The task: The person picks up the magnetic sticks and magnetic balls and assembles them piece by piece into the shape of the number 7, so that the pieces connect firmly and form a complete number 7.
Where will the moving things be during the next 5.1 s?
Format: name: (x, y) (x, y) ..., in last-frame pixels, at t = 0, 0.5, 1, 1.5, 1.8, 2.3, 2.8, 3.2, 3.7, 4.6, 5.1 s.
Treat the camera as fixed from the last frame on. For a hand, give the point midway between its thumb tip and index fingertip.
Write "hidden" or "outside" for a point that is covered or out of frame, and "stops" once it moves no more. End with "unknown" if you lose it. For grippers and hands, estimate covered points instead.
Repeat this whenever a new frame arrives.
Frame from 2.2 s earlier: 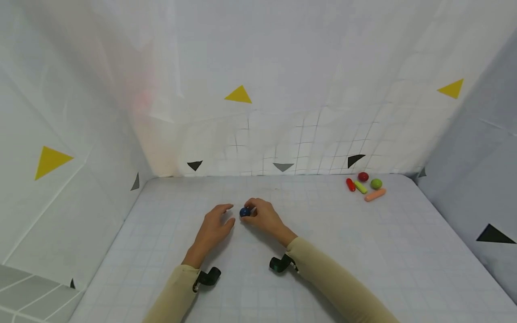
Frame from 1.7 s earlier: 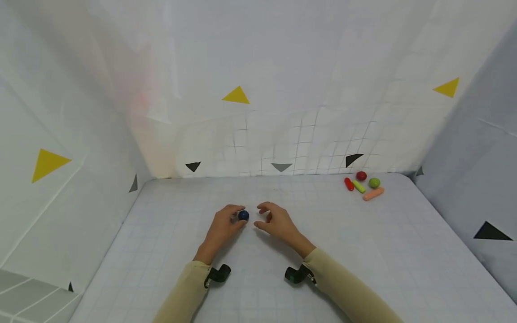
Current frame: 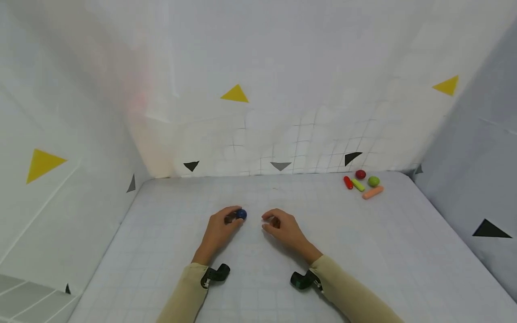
red magnetic stick: (348, 182) (348, 182) (348, 182) (348, 182) (348, 182) (348, 182) (348, 180) (348, 182) (346, 185) (340, 181) (331, 183)
right hand: (268, 222) (277, 213) (299, 200) (321, 186) (335, 181) (350, 178) (353, 180) (353, 183) (352, 186) (346, 182) (337, 183)

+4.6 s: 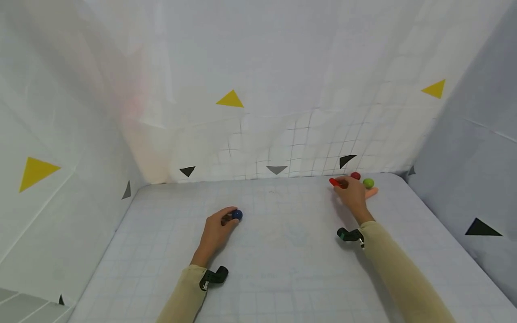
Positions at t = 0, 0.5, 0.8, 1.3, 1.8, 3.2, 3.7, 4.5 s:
blue magnetic ball: (238, 214) (241, 215) (244, 216) (245, 219) (246, 221) stops
red magnetic stick: (335, 183) (327, 185) (318, 188) (301, 198) (283, 206) (264, 214) (262, 217) (262, 219)
left hand: (243, 215) (246, 215) (250, 216) (250, 219) (252, 221) stops
right hand: (342, 184) (332, 185) (323, 189) (305, 198) (288, 206) (268, 214) (267, 216) (267, 218)

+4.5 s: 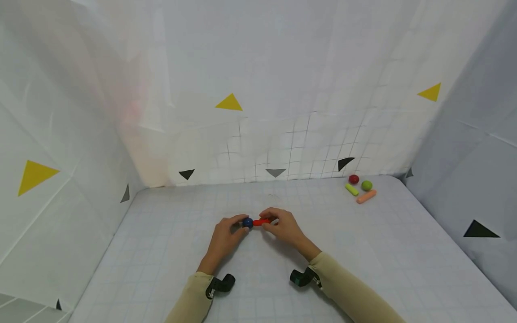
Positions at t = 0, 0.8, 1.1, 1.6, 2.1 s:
right hand: (266, 220) (275, 218) (284, 214) (296, 204) (314, 195)

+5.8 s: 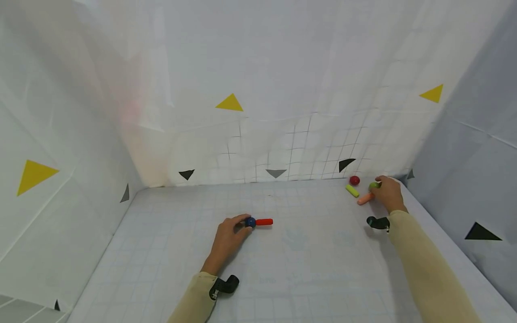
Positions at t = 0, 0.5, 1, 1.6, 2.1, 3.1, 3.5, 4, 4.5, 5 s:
green magnetic ball: (374, 187) (379, 183) (374, 181) (366, 179) (355, 181) (343, 186) (335, 190) (323, 197) (312, 202) (304, 205)
right hand: (381, 187) (385, 182) (379, 180) (368, 177) (360, 179) (347, 186) (339, 189) (327, 196) (316, 202) (307, 206)

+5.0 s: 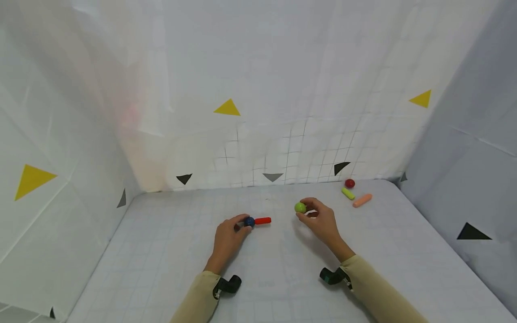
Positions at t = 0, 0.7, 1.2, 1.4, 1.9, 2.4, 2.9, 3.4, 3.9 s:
green magnetic ball: (301, 207) (289, 210) (285, 214) (281, 215) (278, 217) stops
right hand: (304, 208) (294, 210) (290, 214) (286, 216) stops

